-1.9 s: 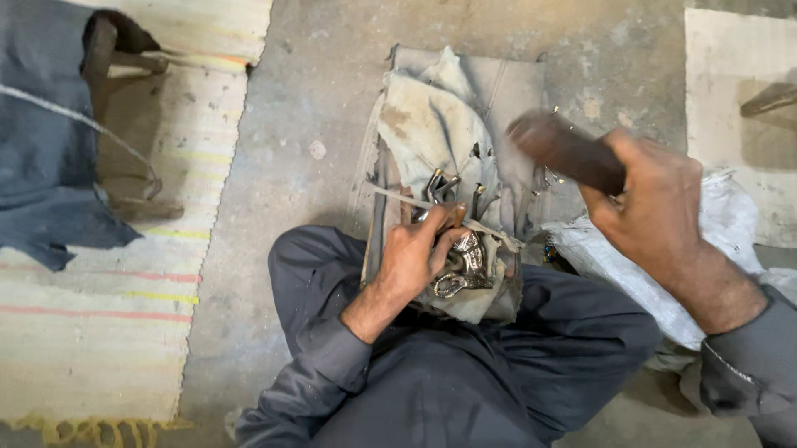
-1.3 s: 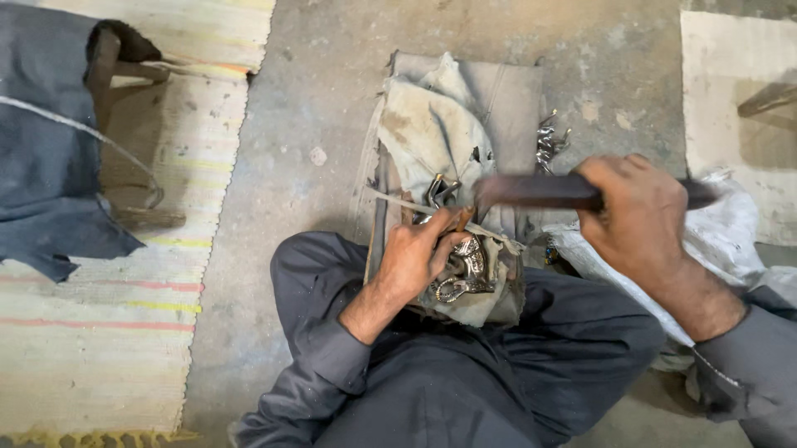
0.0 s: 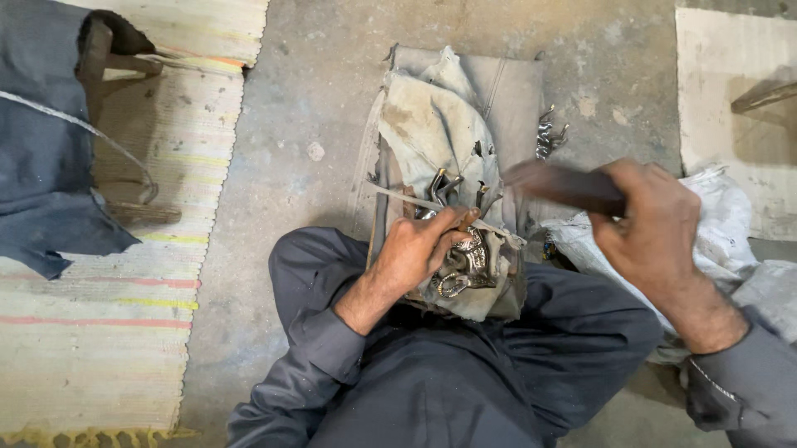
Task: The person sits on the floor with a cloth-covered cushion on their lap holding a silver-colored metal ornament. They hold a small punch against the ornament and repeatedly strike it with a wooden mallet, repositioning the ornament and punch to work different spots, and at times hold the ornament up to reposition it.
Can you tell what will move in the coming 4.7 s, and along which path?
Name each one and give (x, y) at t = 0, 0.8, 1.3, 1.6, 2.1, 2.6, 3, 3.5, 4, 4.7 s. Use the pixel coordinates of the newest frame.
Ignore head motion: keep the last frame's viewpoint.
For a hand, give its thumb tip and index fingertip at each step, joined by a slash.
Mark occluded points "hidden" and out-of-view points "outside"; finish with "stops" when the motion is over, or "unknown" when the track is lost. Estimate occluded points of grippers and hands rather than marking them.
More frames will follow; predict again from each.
dark wooden mallet: (578, 189) (602, 197) (602, 227) (578, 218) (582, 228) (590, 220) (635, 223) (589, 247) (560, 237) (592, 241)
small orange-brown punch: (467, 220) (474, 223) (466, 214) (476, 214) (484, 223) stops
left hand: (463, 236)/(466, 209) (466, 236)/(466, 215) (453, 227)/(468, 207) (476, 237)/(483, 204) (475, 239)/(481, 214) (475, 241)/(481, 216) (474, 242)/(486, 218) (466, 241)/(491, 220) (477, 241)/(487, 213) (470, 239)/(486, 216)
right hand: (597, 198)/(604, 184) (602, 225)/(598, 204) (598, 235)/(599, 209) (561, 252)/(571, 231) (601, 251)/(602, 221) (604, 248)/(615, 224) (605, 241)/(618, 218) (591, 258)/(605, 232) (558, 261)/(578, 244) (589, 250)/(597, 224)

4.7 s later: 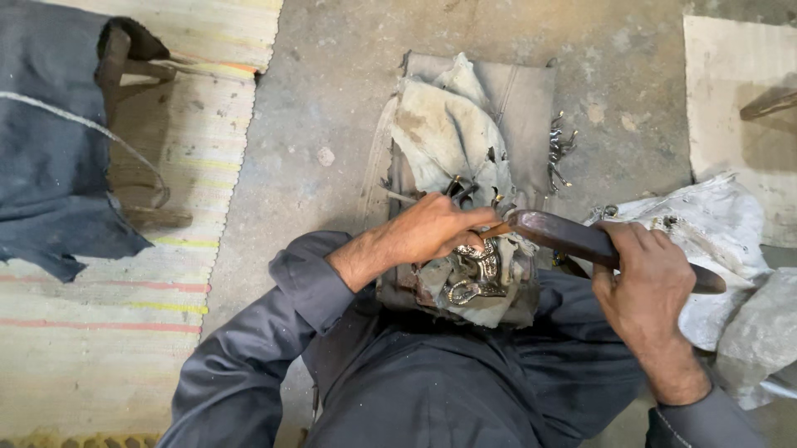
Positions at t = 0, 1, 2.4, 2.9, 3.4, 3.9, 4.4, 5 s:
dark wooden mallet: (603, 246) (635, 250) (635, 246) (579, 263) (601, 246) (603, 255) (559, 277) (590, 226)
small orange-brown punch: (493, 231) (500, 235) (503, 236) (492, 228) (493, 227) (459, 196) (502, 221) (502, 225)
silver animal-shaped ornament: (481, 263) (482, 264) (483, 265) (480, 263) (479, 261) (469, 252) (472, 262) (472, 264)
left hand: (479, 244)/(496, 221) (479, 249)/(501, 228) (484, 253)/(503, 234) (481, 249)/(491, 228) (477, 241)/(491, 223) (461, 217)/(466, 178) (493, 247)/(506, 211) (489, 246)/(500, 215)
right hand: (600, 256)/(608, 230) (606, 255)/(627, 237) (610, 260)/(618, 240) (586, 284)/(590, 255) (606, 256)/(608, 220) (589, 265)/(573, 256) (543, 303)/(538, 279) (578, 252)/(593, 237)

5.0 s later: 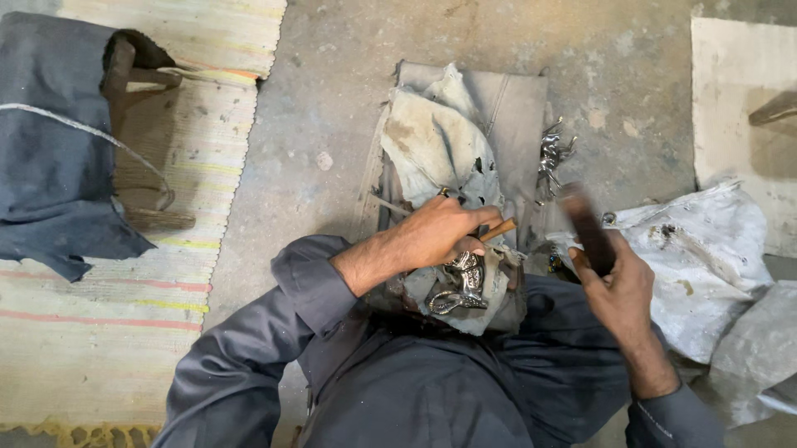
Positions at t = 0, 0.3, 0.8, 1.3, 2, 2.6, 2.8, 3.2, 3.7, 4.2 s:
dark wooden mallet: (588, 233) (637, 232) (562, 238) (569, 242) (585, 243) (567, 236) (593, 229) (619, 229) (577, 247) (576, 235)
right hand: (574, 258)/(590, 243) (584, 244)/(596, 239) (569, 254)/(581, 240) (573, 256)/(588, 247) (579, 262)/(590, 250) (580, 258)/(589, 240) (572, 258)/(583, 243) (574, 249)/(590, 246) (575, 262)/(588, 253) (575, 252)/(588, 239)

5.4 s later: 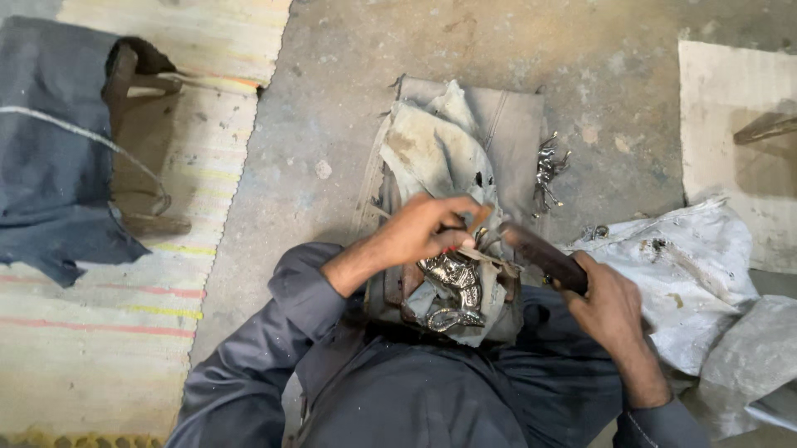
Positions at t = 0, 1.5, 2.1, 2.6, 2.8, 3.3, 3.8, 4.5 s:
dark wooden mallet: (555, 264) (571, 201) (571, 215) (579, 226) (582, 230) (560, 234) (577, 206) (581, 206)
small orange-brown punch: (478, 220) (467, 226) (472, 230) (474, 234) (474, 237) (468, 225) (476, 235) (469, 238)
left hand: (471, 241)/(484, 211) (469, 250)/(464, 219) (471, 252)/(469, 225) (470, 256)/(474, 227) (472, 258)/(476, 229) (466, 251)/(470, 218) (471, 257)/(477, 228) (469, 263)/(470, 234)
right hand: (561, 288)/(572, 271) (566, 215)/(572, 192) (568, 229)/(571, 204) (577, 235)/(578, 213) (579, 239)/(582, 215) (569, 258)/(577, 238) (578, 237)/(589, 217) (575, 230)/(597, 222)

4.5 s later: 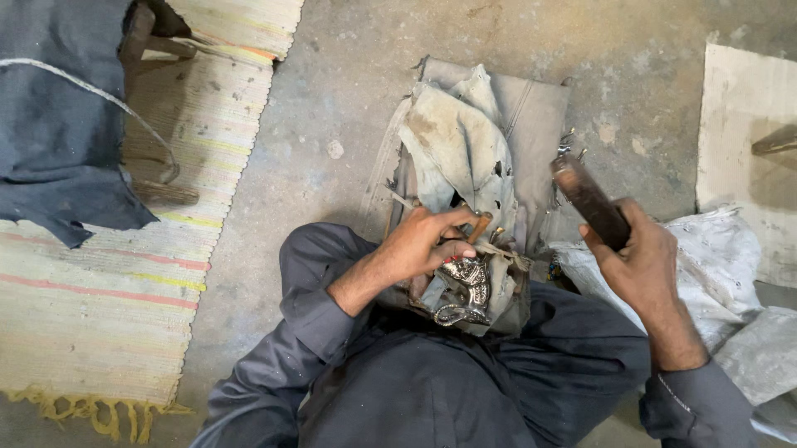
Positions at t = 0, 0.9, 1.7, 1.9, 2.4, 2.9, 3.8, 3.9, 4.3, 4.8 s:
dark wooden mallet: (593, 205) (557, 267) (602, 211) (571, 215) (574, 229) (584, 225) (594, 249) (597, 254) (588, 239) (605, 253)
small orange-brown punch: (478, 229) (430, 212) (479, 228) (477, 230) (478, 232) (481, 234) (479, 249) stops
left hand: (476, 254)/(479, 225) (438, 237)/(436, 209) (477, 249)/(479, 216) (475, 251)/(474, 222) (478, 253)/(475, 221) (478, 256)/(479, 226) (471, 265)/(480, 236) (473, 266)/(476, 239) (472, 267)/(474, 241) (465, 265)/(479, 242)
right hand: (584, 229)/(607, 222) (532, 297)/(541, 285) (559, 236)/(576, 226) (575, 236)/(579, 215) (572, 234)/(578, 220) (584, 234)/(598, 218) (597, 258)/(600, 235) (595, 264)/(596, 241) (598, 262)/(600, 238) (602, 263)/(605, 238)

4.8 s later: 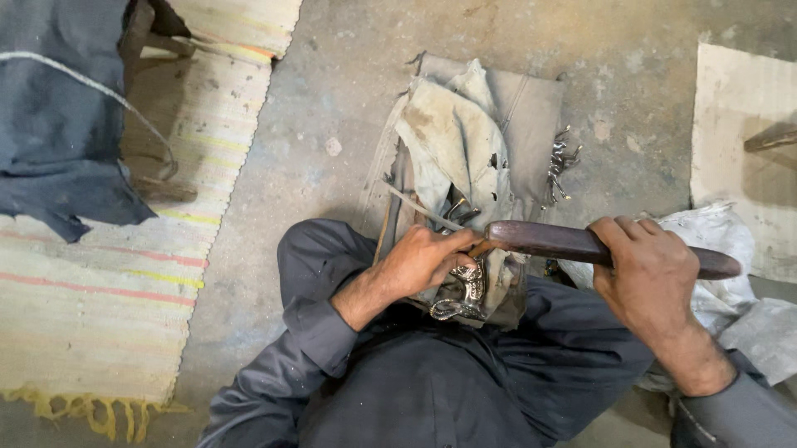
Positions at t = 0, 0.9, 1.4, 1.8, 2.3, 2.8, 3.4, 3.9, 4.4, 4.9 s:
dark wooden mallet: (601, 248) (557, 272) (531, 318) (564, 331) (550, 317) (574, 329) (529, 318) (550, 323) (589, 349) (567, 334)
small orange-brown punch: (479, 248) (484, 239) (502, 275) stops
left hand: (464, 261)/(477, 238) (482, 258)/(496, 226) (478, 280)/(510, 268) (477, 283)/(508, 268) (480, 282)/(507, 268) (475, 283)/(507, 270) (473, 278)/(497, 266) (478, 283)/(507, 269) stops
right hand: (599, 258)/(602, 232) (537, 305)/(546, 294) (514, 337)/(532, 325) (536, 335)/(561, 323) (543, 335)/(569, 327) (553, 334)/(578, 326) (514, 345)/(535, 332) (548, 345)/(572, 327) (560, 347)/(589, 336) (561, 353)/(584, 333)

